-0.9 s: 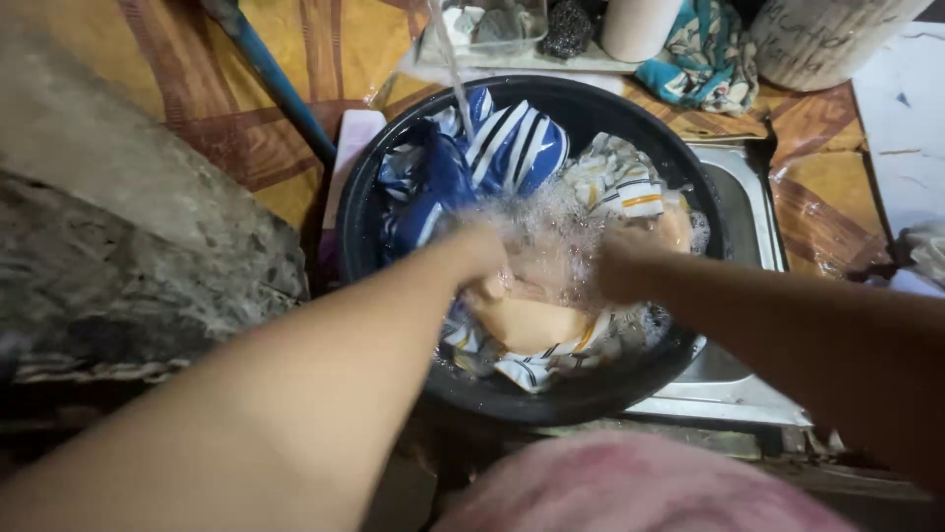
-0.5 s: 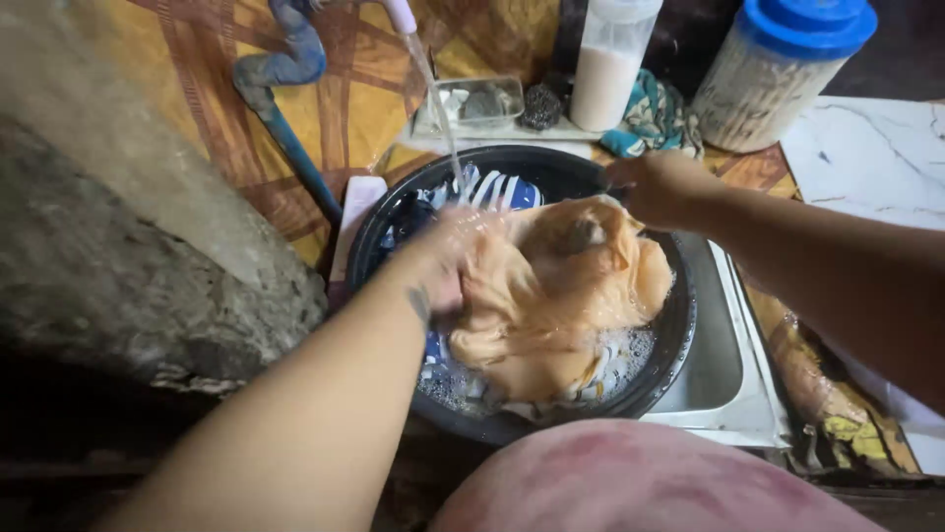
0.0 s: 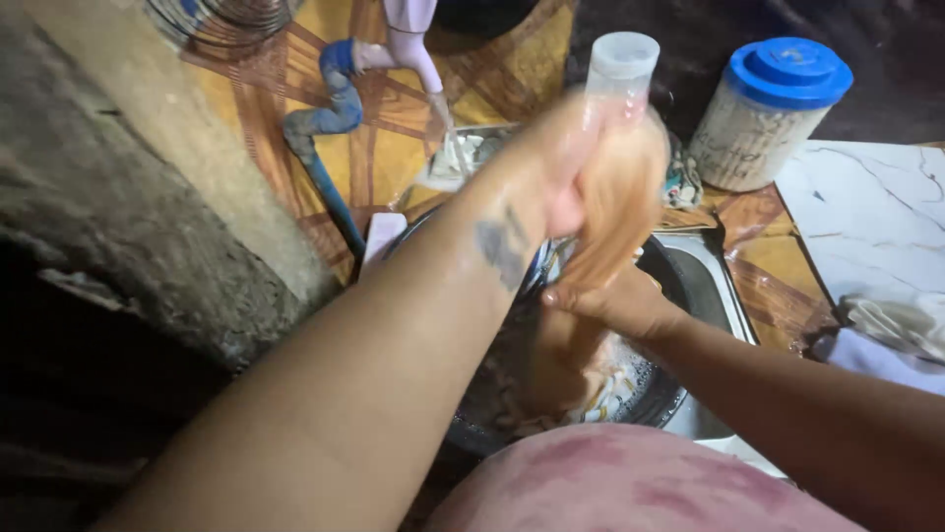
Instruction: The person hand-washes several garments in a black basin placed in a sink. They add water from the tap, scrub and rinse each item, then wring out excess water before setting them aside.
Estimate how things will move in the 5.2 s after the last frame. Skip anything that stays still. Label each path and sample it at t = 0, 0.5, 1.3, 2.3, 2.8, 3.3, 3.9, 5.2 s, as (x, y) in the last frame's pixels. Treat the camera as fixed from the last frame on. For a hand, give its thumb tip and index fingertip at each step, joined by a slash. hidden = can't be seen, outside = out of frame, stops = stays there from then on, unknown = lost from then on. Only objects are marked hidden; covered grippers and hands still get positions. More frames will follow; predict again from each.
peach garment: (602, 236) (573, 265) (593, 143) (566, 217) (557, 188) (589, 188) (567, 264) (870, 300)
left hand: (594, 114)/(615, 144) (529, 200)/(580, 225) (485, 123)/(561, 109) (558, 138)/(562, 149) (489, 160)/(531, 157) (584, 136)/(601, 121) (576, 340)/(573, 336) (865, 266)/(842, 240)
right hand: (549, 300)/(552, 272) (595, 211)/(583, 173) (649, 180)/(582, 182) (544, 210)/(517, 217) (650, 107)/(579, 140) (553, 154)/(521, 181) (495, 235)/(499, 252) (889, 289)/(940, 253)

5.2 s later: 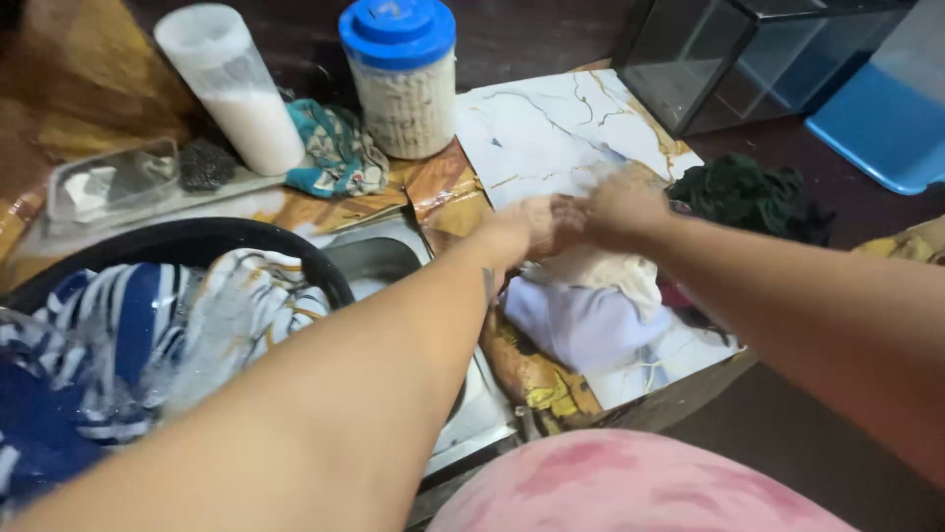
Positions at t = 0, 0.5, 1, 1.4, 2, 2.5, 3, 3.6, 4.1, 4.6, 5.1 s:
white garment with yellow and grey stripes: (251, 318) (251, 318) (251, 318) (251, 318) (251, 318) (251, 318) (251, 318) (269, 346) (328, 369) (211, 365) (171, 328)
left hand: (535, 213)/(518, 191) (270, 288)/(276, 278) (139, 314)/(151, 313) (17, 244)/(61, 234) outside outside outside/(25, 228) (267, 349)/(246, 310) (291, 407)/(292, 398) (272, 271)/(278, 279) (169, 200)/(208, 215)
right hand: (557, 228)/(588, 182) (477, 246)/(477, 186) (219, 390)/(181, 324) outside outside outside outside (307, 348)/(295, 296) (384, 386)/(392, 379) (220, 370)/(241, 276) (203, 272)/(202, 240)

